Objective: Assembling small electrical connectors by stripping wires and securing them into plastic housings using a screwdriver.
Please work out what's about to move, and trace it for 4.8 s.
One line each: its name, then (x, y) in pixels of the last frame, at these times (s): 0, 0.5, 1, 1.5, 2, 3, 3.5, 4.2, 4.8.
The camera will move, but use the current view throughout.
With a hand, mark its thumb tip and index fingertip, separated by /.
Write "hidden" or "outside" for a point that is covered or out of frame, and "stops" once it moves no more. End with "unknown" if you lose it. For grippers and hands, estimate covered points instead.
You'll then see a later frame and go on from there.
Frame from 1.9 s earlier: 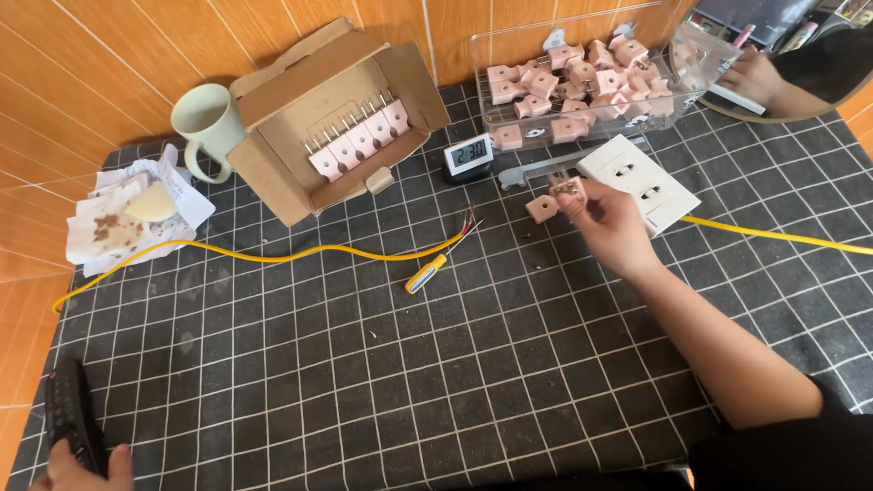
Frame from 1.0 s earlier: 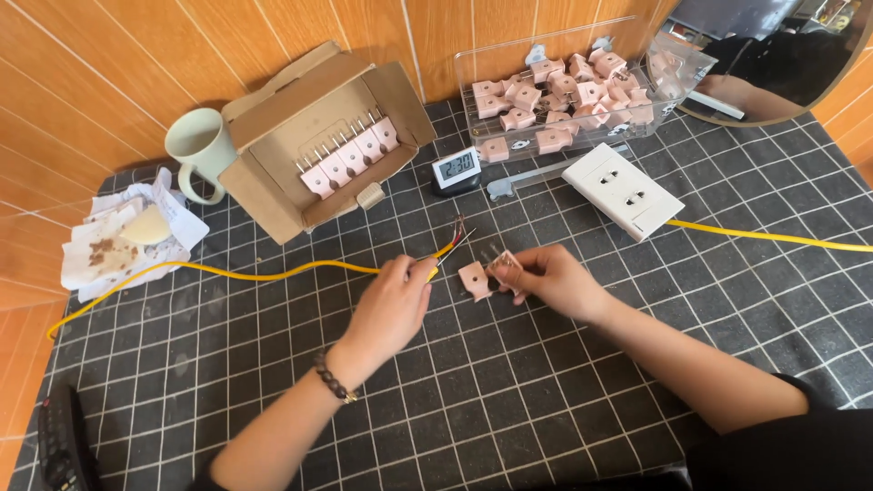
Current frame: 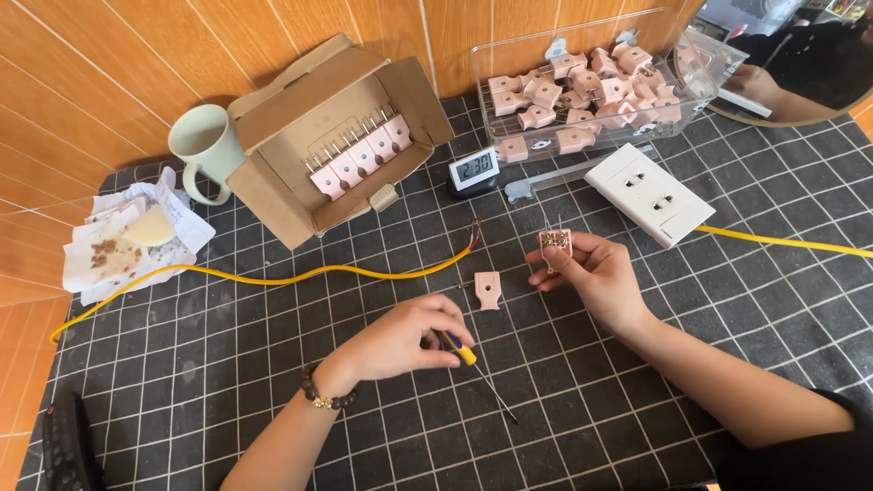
yellow-handled screwdriver: (468, 357) (454, 295) (457, 300) (461, 301) (460, 304) (462, 300) (427, 274) (425, 285) (424, 298)
pink plug body with metal prongs: (555, 244) (545, 255) (541, 261) (540, 263) (538, 264) (537, 265) (548, 255) (531, 270) (528, 267)
pink plug cover half: (487, 289) (487, 289) (487, 289) (487, 289) (487, 289) (487, 289) (487, 289) (487, 289) (488, 312)
left hand: (459, 362)/(467, 345) (452, 301)/(457, 286) (454, 302)/(460, 298) (461, 311)/(466, 301) (475, 321)/(468, 287) (463, 317)/(473, 299) (430, 286)/(443, 280) (487, 332)/(482, 305) (505, 356)/(499, 329)
right hand: (547, 248)/(537, 238) (537, 262)/(530, 247) (530, 272)/(526, 252) (529, 272)/(527, 252) (529, 274)/(528, 254) (528, 275)/(525, 261) (539, 258)/(531, 249) (541, 260)/(514, 252) (551, 256)/(515, 247)

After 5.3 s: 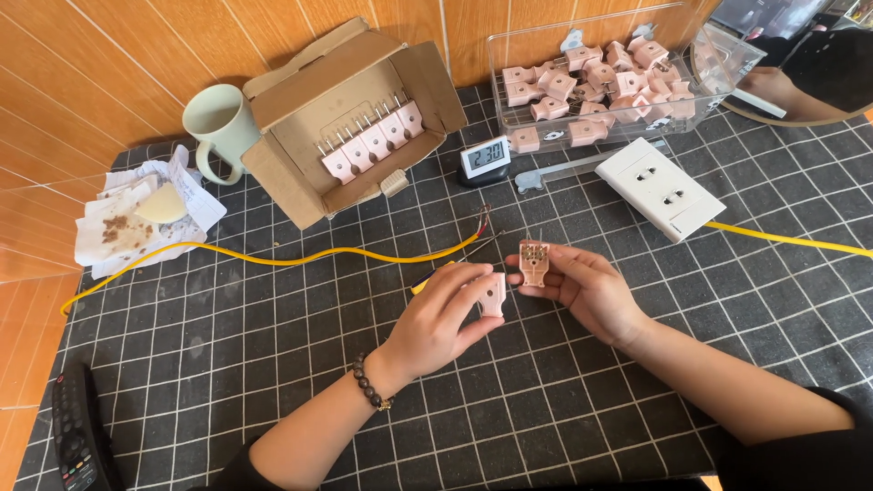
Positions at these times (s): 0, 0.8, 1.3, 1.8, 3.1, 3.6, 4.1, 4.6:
pink plug body with metal prongs: (533, 262) (515, 304) (521, 294) (550, 259) (509, 300) (487, 292) (488, 293) (496, 304)
pink plug cover half: (492, 293) (505, 307) (512, 296) (546, 263) (504, 304) (482, 295) (483, 296) (492, 307)
left hand: (500, 317)/(503, 277) (515, 327)/(511, 302) (525, 345)/(524, 298) (466, 290)/(468, 283) (501, 316)/(494, 306) (485, 296)/(467, 257) (487, 296)/(473, 258) (497, 309)/(486, 268)
right hand: (554, 250)/(520, 242) (526, 296)/(496, 282) (509, 316)/(495, 279) (541, 262)/(531, 243) (502, 329)/(494, 287) (534, 308)/(515, 268) (563, 285)/(558, 273) (554, 274)/(556, 270)

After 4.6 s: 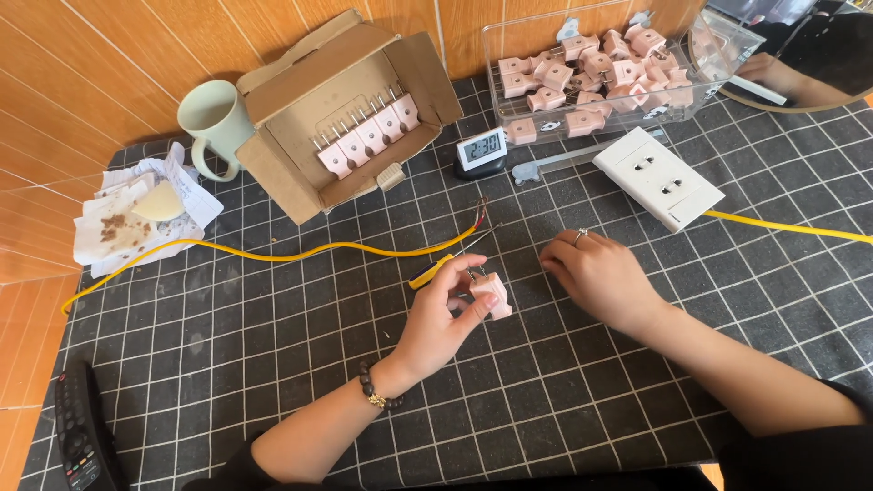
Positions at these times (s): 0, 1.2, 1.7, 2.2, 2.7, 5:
yellow-handled screwdriver: (441, 265) (441, 265) (441, 265) (446, 260) (453, 257) (459, 267)
pink plug body with metal prongs: (491, 295) (496, 304) (496, 304) (512, 292) (558, 223) (553, 226)
pink plug cover half: (487, 297) (492, 308) (492, 309) (512, 295) (558, 226) (551, 229)
left hand: (492, 300)/(481, 260) (506, 320)/(489, 262) (506, 324)/(488, 261) (462, 278)/(457, 242) (440, 261)/(447, 242) unknown
right hand: (550, 265)/(552, 261) (512, 292)/(497, 303) (509, 340)/(495, 309) (523, 314)/(510, 298) (559, 238)/(554, 229) (546, 246)/(553, 233)

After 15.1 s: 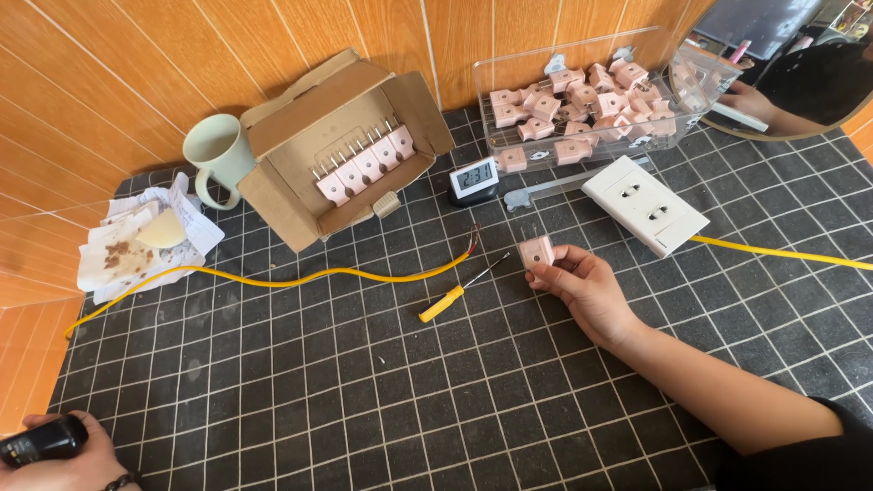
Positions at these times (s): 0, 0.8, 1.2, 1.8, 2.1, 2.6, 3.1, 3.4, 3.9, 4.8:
black remote control: (45, 441) (77, 430) (73, 441) stops
yellow-handled screwdriver: (452, 296) (452, 296) (452, 296) (449, 270) (459, 309) (464, 313) (468, 304) (463, 302) (459, 305) (456, 309)
pink plug body with metal prongs: (536, 252) (554, 235) (550, 241) (552, 243) (541, 250) (539, 259) (537, 262) stops
pink plug cover half: (535, 255) (554, 238) (550, 243) (551, 245) (540, 253) (536, 262) (534, 264) stops
left hand: outside/(15, 439) (108, 436)/(62, 474) (380, 330)/(382, 300) (435, 287)/(443, 266) (461, 317)/(460, 299) (461, 321)/(463, 304) (463, 319)/(471, 302) (462, 313)/(469, 296) (460, 314)/(461, 291) (464, 314)/(462, 291)
right hand: (539, 268)/(542, 262) (554, 253)/(547, 241) (547, 257)/(542, 247) (541, 259)/(547, 247) (533, 268)/(540, 256) (526, 279)/(537, 265) (529, 283)/(547, 267) stops

